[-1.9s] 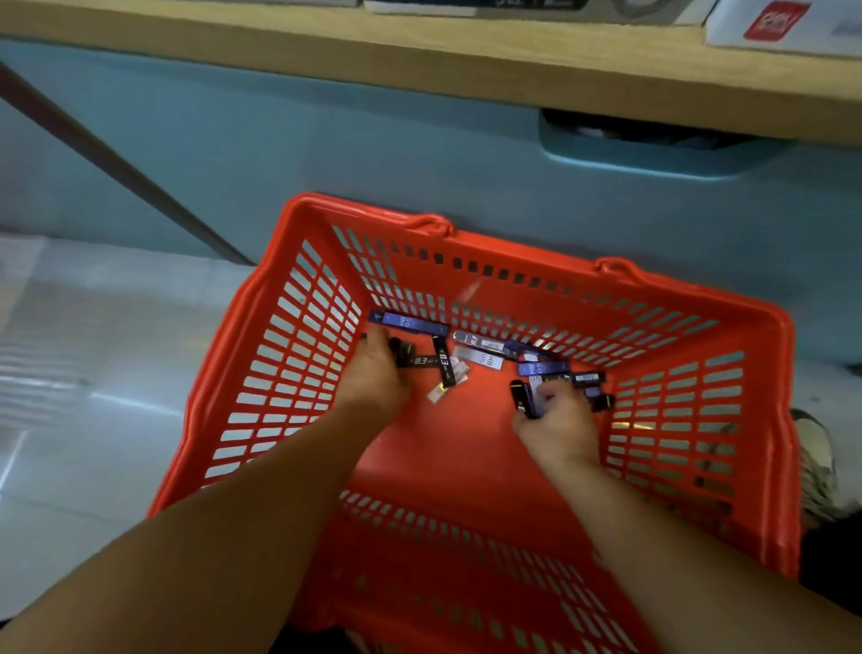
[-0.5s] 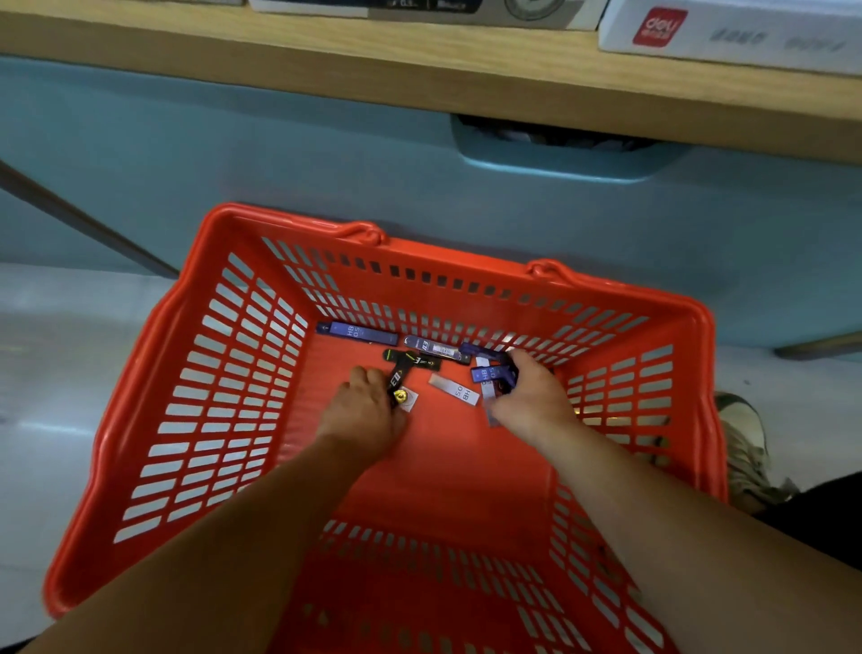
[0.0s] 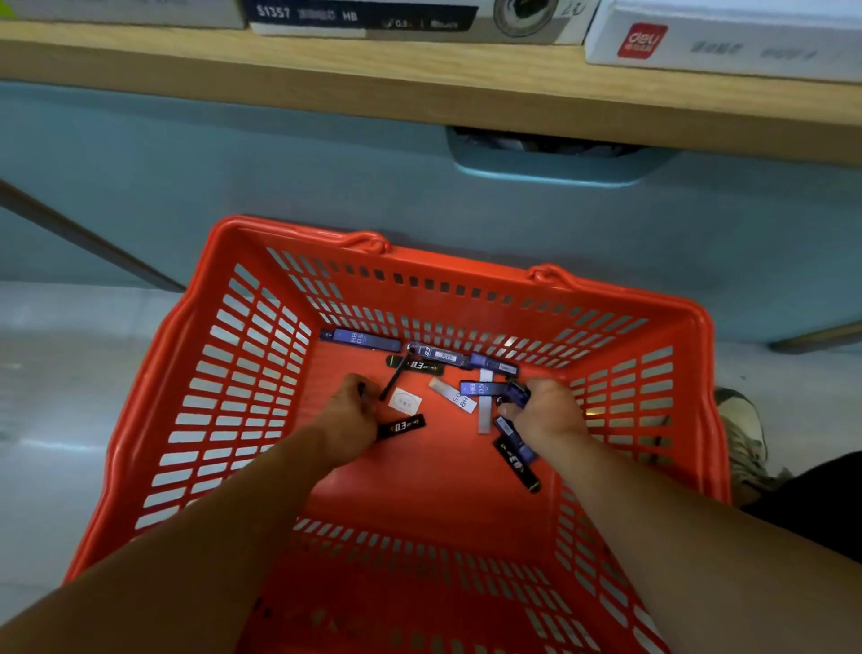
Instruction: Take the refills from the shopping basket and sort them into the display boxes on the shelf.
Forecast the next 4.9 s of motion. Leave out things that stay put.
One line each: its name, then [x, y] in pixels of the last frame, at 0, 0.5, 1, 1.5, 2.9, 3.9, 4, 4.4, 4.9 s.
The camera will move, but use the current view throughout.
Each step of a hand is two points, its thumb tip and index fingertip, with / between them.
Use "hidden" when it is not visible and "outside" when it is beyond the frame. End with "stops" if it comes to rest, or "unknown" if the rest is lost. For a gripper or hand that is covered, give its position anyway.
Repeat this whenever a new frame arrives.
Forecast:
bunch of black, blue and clear refill cases: [372, 402] [402, 398] [382, 387] [401, 382] [392, 350] [392, 388] [398, 393] [336, 292] hidden
bunch of blue and black refill cases: [513, 395] [509, 405] [508, 406] [525, 405] [497, 416] [471, 408] [478, 402] [581, 236] outside
left hand: [368, 398]/[374, 386] [407, 434]/[399, 403] [381, 405]/[371, 393] [408, 392]/[395, 370] [373, 356]/[382, 341] [417, 384]/[408, 385] [435, 385]/[427, 388] [477, 305]/[446, 311] unknown
right hand: [504, 403]/[510, 403] [473, 423]/[500, 416] [487, 418]/[504, 421] [481, 411]/[502, 420] [485, 415]/[483, 425] [435, 407]/[441, 401] [438, 396]/[436, 394] [430, 248]/[440, 246] outside

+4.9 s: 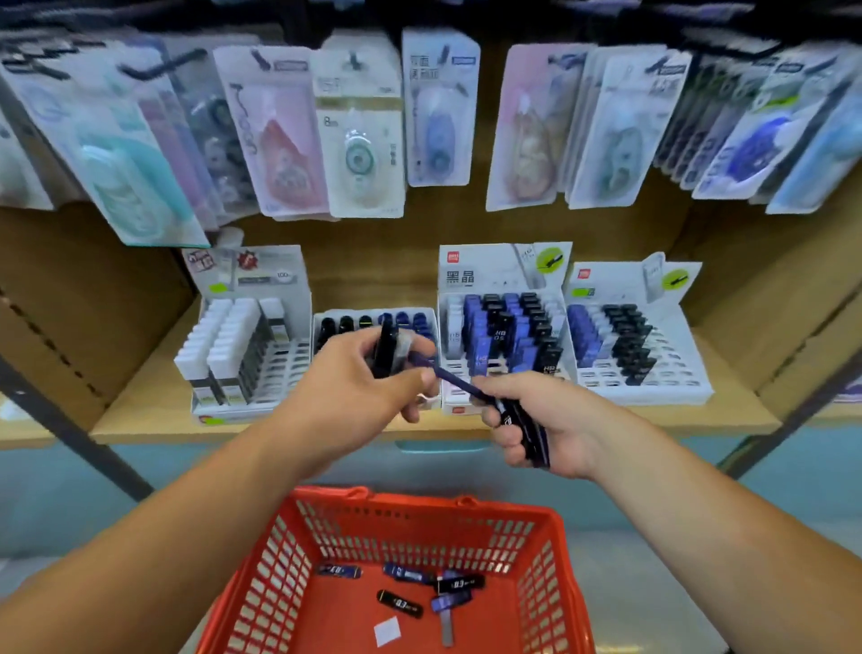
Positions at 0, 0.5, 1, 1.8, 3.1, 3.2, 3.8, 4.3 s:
bunch of black, blue and clear refill cases: [389, 351] [445, 294] [467, 343] [514, 327] [407, 343] [400, 343] [430, 357] [404, 315]
bunch of blue and black refill cases: [523, 425] [546, 374] [573, 366] [556, 403] [528, 305] [520, 308] [520, 305] [473, 325]
blue refill case: [455, 382] [479, 328] [483, 369] hidden hidden hidden hidden hidden
blue refill case: hidden hidden hidden hidden [478, 332] [475, 337] [467, 341] [441, 327]
left hand: [428, 371]/[430, 357] [467, 303]/[463, 310] [475, 350]/[470, 353] [542, 361]/[531, 348] [440, 354]/[427, 355] [437, 358]/[425, 354] [459, 371]/[442, 364] [433, 315]/[430, 334]
right hand: [470, 384]/[475, 403] [511, 348]/[508, 354] [549, 341]/[522, 345] [511, 395]/[494, 401] [499, 303]/[502, 303] [490, 308]/[492, 308] [489, 317]/[491, 323] [441, 336]/[433, 317]

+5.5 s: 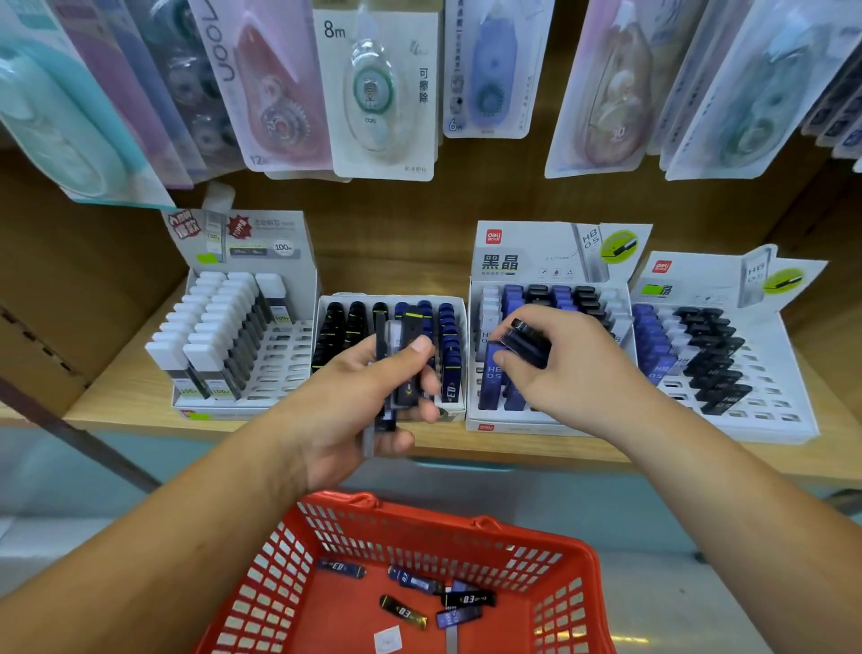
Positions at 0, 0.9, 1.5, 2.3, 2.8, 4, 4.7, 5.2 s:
bunch of black, blue and clear refill cases: [392, 371] [354, 355] [265, 366] [299, 360] [291, 326] [300, 323] [302, 347] [305, 346]
bunch of blue and black refill cases: [525, 344] [499, 305] [406, 288] [385, 300] [402, 299] [432, 249] [422, 244] [409, 283]
blue refill case: [492, 375] [486, 392] stops
black refill case: [409, 353] [426, 345] [363, 327] [362, 330] [366, 326] [366, 326] [366, 326] hidden
black refill case: hidden hidden hidden hidden hidden [356, 291] [356, 290] [373, 324]
left hand: [435, 345]/[435, 354] [405, 362]/[407, 367] [311, 376]/[296, 384] [322, 372]/[328, 366] [330, 325]/[322, 330] [337, 328]/[323, 339] [337, 324]/[348, 342] [330, 352]/[326, 353]
right hand: [500, 354]/[498, 345] [442, 324]/[451, 322] [381, 305]/[390, 313] [370, 313]/[383, 320] [366, 257]/[354, 301] [386, 269]/[387, 262] [375, 267]/[367, 255] [372, 303]/[383, 305]

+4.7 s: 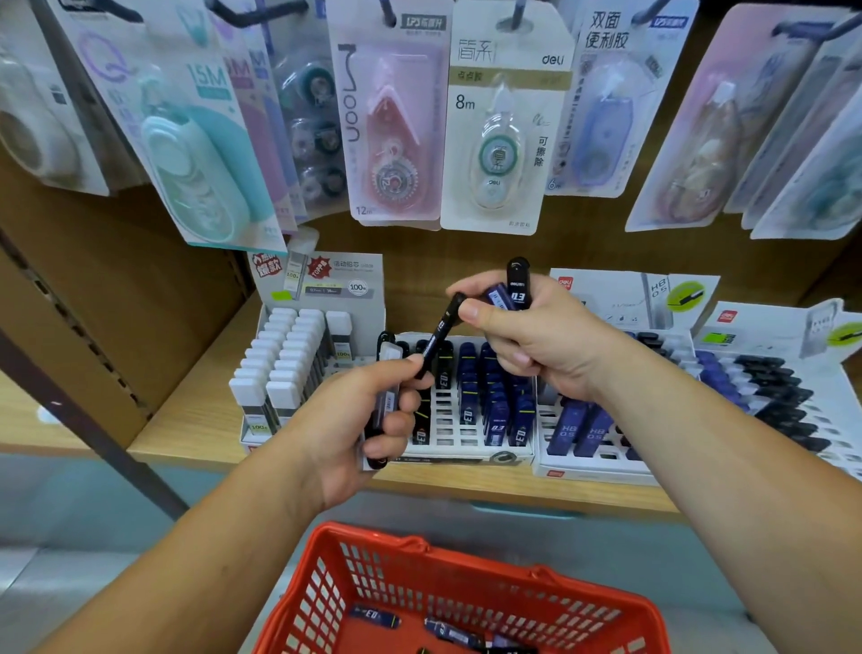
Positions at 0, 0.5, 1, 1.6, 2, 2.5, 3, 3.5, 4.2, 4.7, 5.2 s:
bunch of black, blue and clear refill cases: [385, 388] [387, 387] [392, 389] [404, 379] [397, 358] [354, 353] [412, 361] [367, 394] [377, 364] [434, 397] [381, 352]
bunch of blue and black refill cases: [509, 291] [482, 325] [472, 334] [457, 344] [492, 313] [484, 333] [492, 297] [495, 319] [465, 354] [488, 302] [491, 339]
black refill case: [440, 333] [445, 365] [445, 372] [443, 379] hidden hidden hidden hidden hidden hidden hidden
black refill case: hidden hidden hidden hidden [425, 356] [449, 381] hidden hidden hidden hidden hidden
black refill case: hidden hidden hidden hidden hidden hidden [434, 362] [454, 365] [445, 381] hidden hidden
black refill case: hidden hidden hidden hidden hidden hidden hidden [384, 402] [372, 363] [421, 376] [423, 359]
left hand: [421, 366]/[429, 384] [412, 394]/[407, 394] [411, 391]/[410, 395] [415, 396]/[406, 398] [408, 365]/[422, 377] [368, 349]/[383, 367] [449, 375]/[428, 386] [358, 318]/[389, 364] [415, 371]/[402, 397] [460, 423]/[439, 454] [420, 352]/[424, 378]
right hand: [462, 312]/[453, 300] [444, 344]/[455, 346] [442, 359]/[449, 355] [437, 360]/[450, 360] [443, 346]/[439, 348] [453, 361]/[462, 363] [445, 334]/[447, 327] [455, 342]/[465, 342] [440, 371]/[461, 376] [435, 329]/[437, 332] [441, 379]/[444, 376]

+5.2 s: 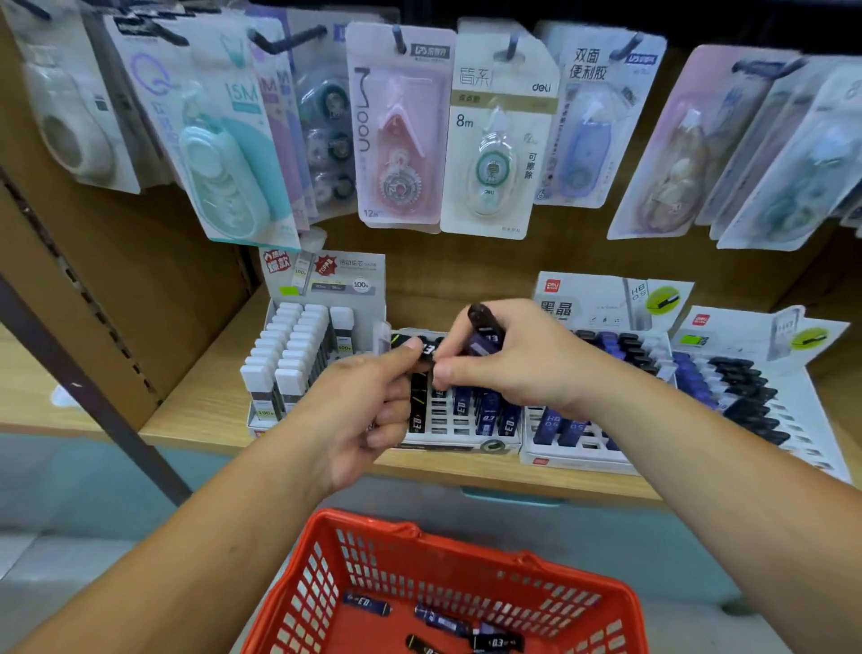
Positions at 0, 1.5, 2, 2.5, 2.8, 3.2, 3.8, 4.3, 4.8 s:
bunch of black, blue and clear refill cases: [384, 342] [363, 368] [371, 351] [413, 350] [375, 321] [427, 354] [445, 373] [453, 377] [456, 372]
bunch of blue and black refill cases: [483, 332] [464, 350] [465, 356] [478, 413] [504, 412] [505, 371] [512, 364] [531, 372] [525, 364]
black refill case: [422, 349] [441, 384] [439, 381] hidden hidden hidden hidden hidden hidden
black refill case: hidden hidden hidden [471, 396] [446, 358] [443, 373] hidden hidden hidden
left hand: [419, 343]/[422, 367] [386, 329]/[393, 373] [397, 358]/[404, 373] [458, 352]/[458, 365] [417, 319]/[411, 344] [447, 369]/[429, 379] [453, 387]/[430, 398] [455, 385]/[444, 394] [497, 395]/[481, 406]
right hand: [438, 367]/[441, 365] [438, 377]/[437, 372] [439, 372]/[441, 373] [463, 441]/[431, 407] [487, 418]/[464, 401] [492, 360]/[480, 370] [516, 374]/[508, 367] [523, 357]/[515, 375] [491, 363]/[485, 360]

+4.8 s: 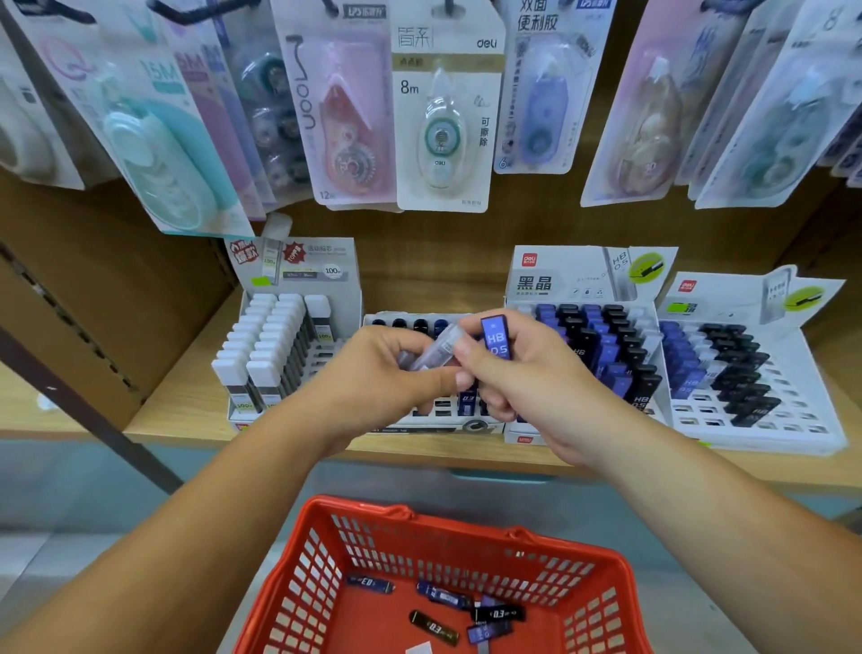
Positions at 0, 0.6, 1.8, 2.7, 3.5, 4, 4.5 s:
bunch of blue and black refill cases: [497, 342] [583, 340] [638, 344] [649, 341] [645, 339] [631, 334] [634, 339]
clear refill case: hidden [416, 396] [523, 329] [532, 351] [528, 363] [534, 361] [541, 359]
clear refill case: [439, 349] [551, 348] [611, 360] [620, 353] [614, 352] [590, 345] [550, 339]
left hand: [468, 376]/[453, 388] [431, 311]/[449, 361] [523, 334]/[528, 286] [528, 346]/[538, 333] [520, 359]/[535, 355] [590, 319]/[585, 323] [535, 307]/[533, 322]
right hand: [462, 343]/[456, 341] [553, 322]/[550, 329] [608, 351]/[595, 338] [619, 348]/[608, 334] [613, 347]/[603, 334] [602, 350]/[583, 336] [609, 345]/[588, 336]

